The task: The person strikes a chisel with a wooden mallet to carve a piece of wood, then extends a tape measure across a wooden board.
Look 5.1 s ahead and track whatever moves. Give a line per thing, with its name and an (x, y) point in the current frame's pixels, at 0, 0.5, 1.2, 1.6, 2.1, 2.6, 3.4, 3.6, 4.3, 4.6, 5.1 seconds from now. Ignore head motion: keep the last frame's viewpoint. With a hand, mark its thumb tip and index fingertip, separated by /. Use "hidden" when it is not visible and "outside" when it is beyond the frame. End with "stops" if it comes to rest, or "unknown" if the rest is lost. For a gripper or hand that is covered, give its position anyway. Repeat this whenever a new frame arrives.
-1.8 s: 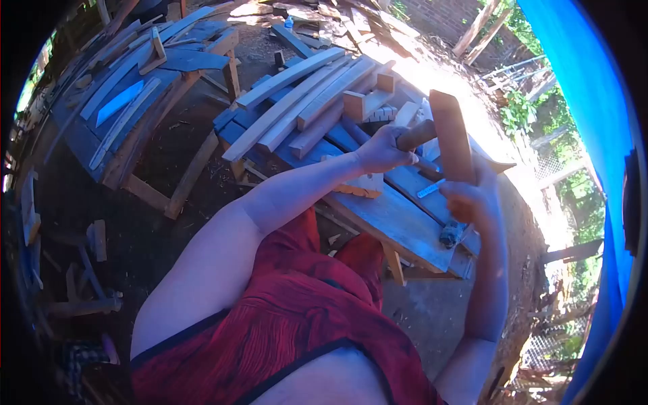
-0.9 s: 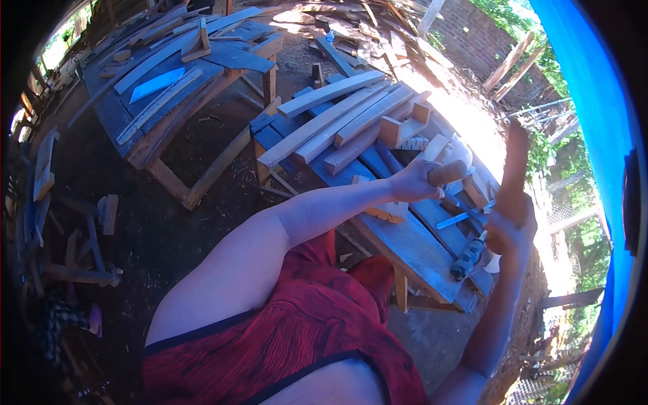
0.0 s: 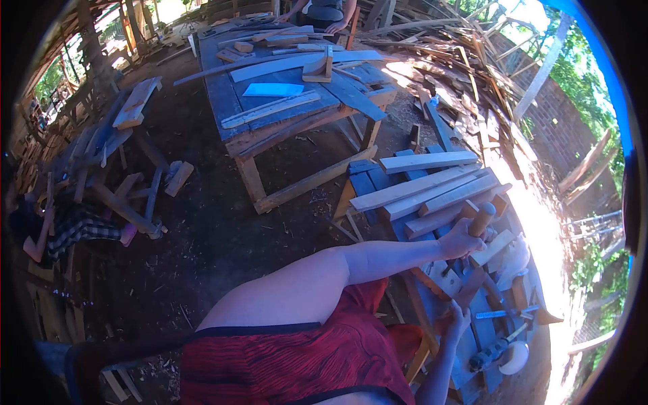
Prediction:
wooden-handled chisel: (474, 229) (479, 245) (488, 252) (487, 251) (486, 250) (495, 264) (497, 272) (497, 268) (496, 273) (475, 272) hidden
reddish wooden block mallet: (463, 298) (465, 296) (466, 298) (466, 299) (467, 298) (543, 298) (558, 283) (523, 280) (528, 252) (517, 250) (524, 196)
left hand: (482, 249)/(477, 245) (487, 264)/(484, 258) (493, 263)/(496, 237) (499, 255)/(500, 240) (497, 265)/(499, 256) (496, 284)/(504, 275) (495, 287)/(504, 280) (495, 285)/(505, 278) (489, 287)/(505, 282) (443, 297)/(444, 286) (421, 399)/(430, 388)
right hand: (456, 302)/(457, 302) (459, 302)/(456, 300) (460, 302)/(458, 301) (460, 304)/(458, 302) (459, 305)/(457, 304) (511, 311)/(520, 309) (534, 310)/(547, 299) (503, 310)/(520, 289) (513, 293)/(524, 261) (500, 287)/(511, 260) (482, 293)/(482, 277)

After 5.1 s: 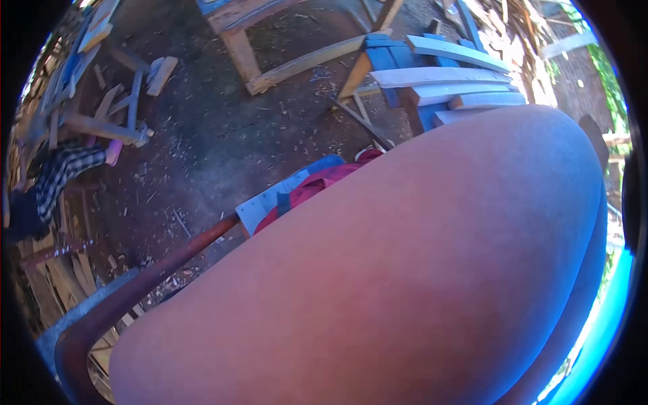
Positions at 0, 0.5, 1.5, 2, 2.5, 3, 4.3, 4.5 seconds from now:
wooden-handled chisel: hidden hidden (533, 186) (508, 153) (544, 200) (549, 205) (551, 211) (550, 217)
reddish wooden block mallet: (594, 144) (570, 175) (583, 218) (488, 218) (488, 221) (487, 222) (571, 242) (597, 290)
left hand: (447, 351)/(455, 335) (462, 356)/(469, 337) (528, 184)/(529, 176) (514, 137)/(510, 132) (539, 195)/(541, 185) (546, 211)/(539, 204) (540, 229)/(537, 218) (537, 234)/(535, 222)
right hand: (531, 233)/(527, 210) (549, 211)/(549, 191) (573, 223)/(573, 210) (468, 233)/(481, 237) (465, 231)/(481, 237) (464, 231)/(480, 238) (551, 268)/(568, 262) (565, 273)/(575, 266)

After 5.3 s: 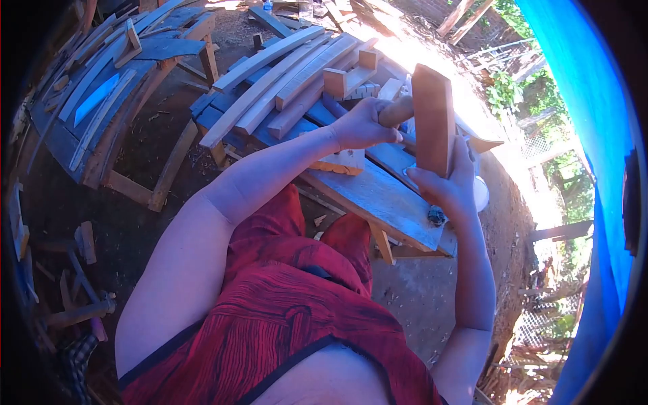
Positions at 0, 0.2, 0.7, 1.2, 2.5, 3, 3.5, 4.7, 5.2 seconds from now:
wooden-handled chisel: (388, 117) (380, 121) (303, 105) (362, 115) (378, 110) (380, 114) (377, 117) (359, 96) (377, 106)
reddish wooden block mallet: (433, 128) (437, 135) (365, 164) (370, 173) (496, 89) (425, 106) (426, 116) (372, 166) (375, 165)
left hand: (401, 141)/(397, 132) (396, 141)/(391, 132) (327, 96)/(319, 94) (384, 118)/(379, 94) (386, 118)/(387, 99) (389, 122)/(387, 105) (389, 123)/(389, 105) (385, 105)/(381, 95) (396, 126)/(392, 118)
right hand: (426, 164)/(448, 139) (414, 166)/(424, 151) (351, 191)/(375, 185) (354, 191)/(369, 179) (451, 132)/(463, 110) (448, 146)/(458, 125) (412, 162)/(424, 128) (363, 180)/(369, 181) (367, 181)/(374, 180)

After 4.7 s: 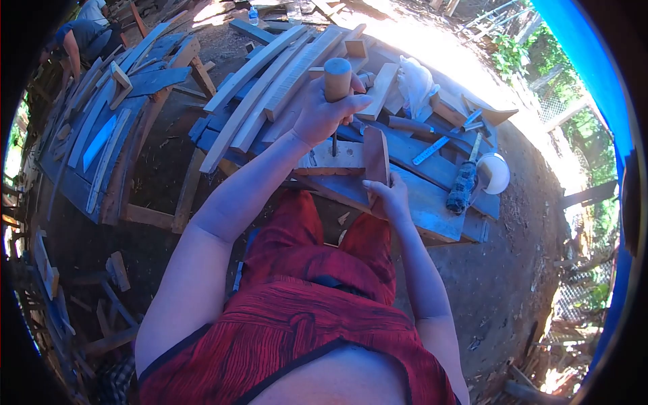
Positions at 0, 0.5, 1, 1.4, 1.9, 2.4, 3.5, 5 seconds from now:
wooden-handled chisel: (336, 97) (358, 104) (371, 120) (374, 130) (372, 123) (368, 134) (310, 97) (347, 102)
reddish wooden block mallet: (377, 164) (379, 163) (422, 93) (437, 102) (489, 70) (429, 111) (380, 163) (380, 165)
left hand: (367, 101)/(361, 89) (383, 123)/(377, 114) (395, 142)/(387, 133) (396, 146)/(395, 131) (393, 143)/(393, 129) (393, 140)/(391, 125) (331, 82)/(323, 84) (371, 88)/(365, 83)
right hand: (368, 181)/(377, 180) (372, 182)/(381, 178) (424, 149)/(446, 114) (428, 171)/(458, 130) (458, 162)/(485, 115) (428, 170)/(463, 134) (368, 190)/(390, 178) (369, 197)/(393, 182)

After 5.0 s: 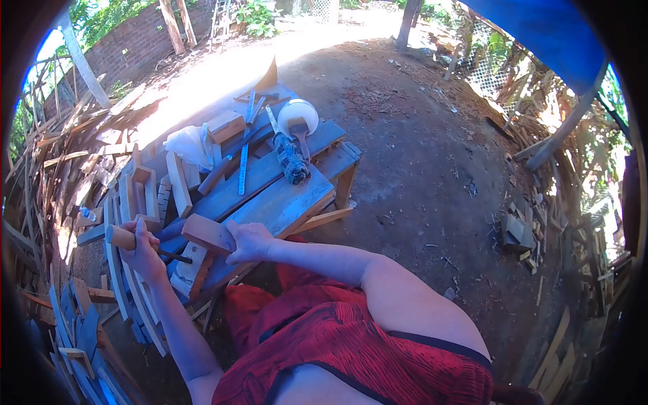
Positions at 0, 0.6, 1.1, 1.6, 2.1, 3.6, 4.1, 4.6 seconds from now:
wooden-handled chisel: (142, 246) (163, 252) (151, 240) (154, 248) (134, 268) (132, 253) (141, 240) (144, 243)
reddish wooden block mallet: (212, 236) (137, 224) (111, 186) (132, 217) (207, 238) (217, 232) stops
left hand: (140, 223)/(136, 224) (151, 222)/(139, 212) (161, 227)/(157, 223) (162, 227)/(157, 227) (135, 246)/(130, 248) (127, 233)/(126, 239) (144, 219)/(141, 228) (149, 223)/(146, 232)
right hand: (230, 260)/(233, 232) (176, 256)/(165, 200) (154, 243)/(155, 179) (164, 250)/(166, 194) (221, 262)/(226, 230) (222, 250)/(229, 234) stops

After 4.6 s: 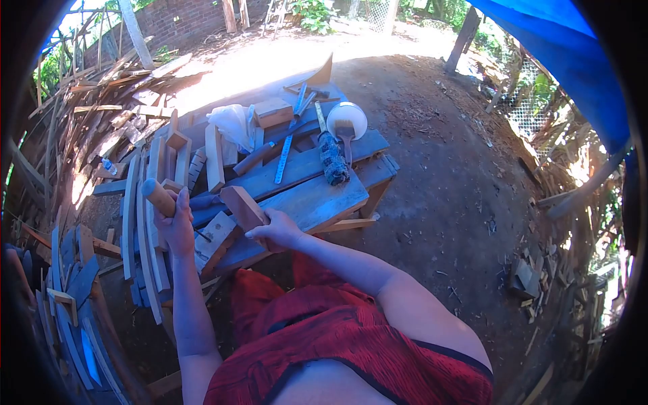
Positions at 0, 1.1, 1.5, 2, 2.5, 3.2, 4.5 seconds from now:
wooden-handled chisel: (172, 210) (166, 216) (169, 216) (168, 218) (168, 219) stops
left hand: (183, 191)/(177, 199) (179, 198)/(174, 206) (182, 198)/(176, 206) (182, 200)/(176, 208) stops

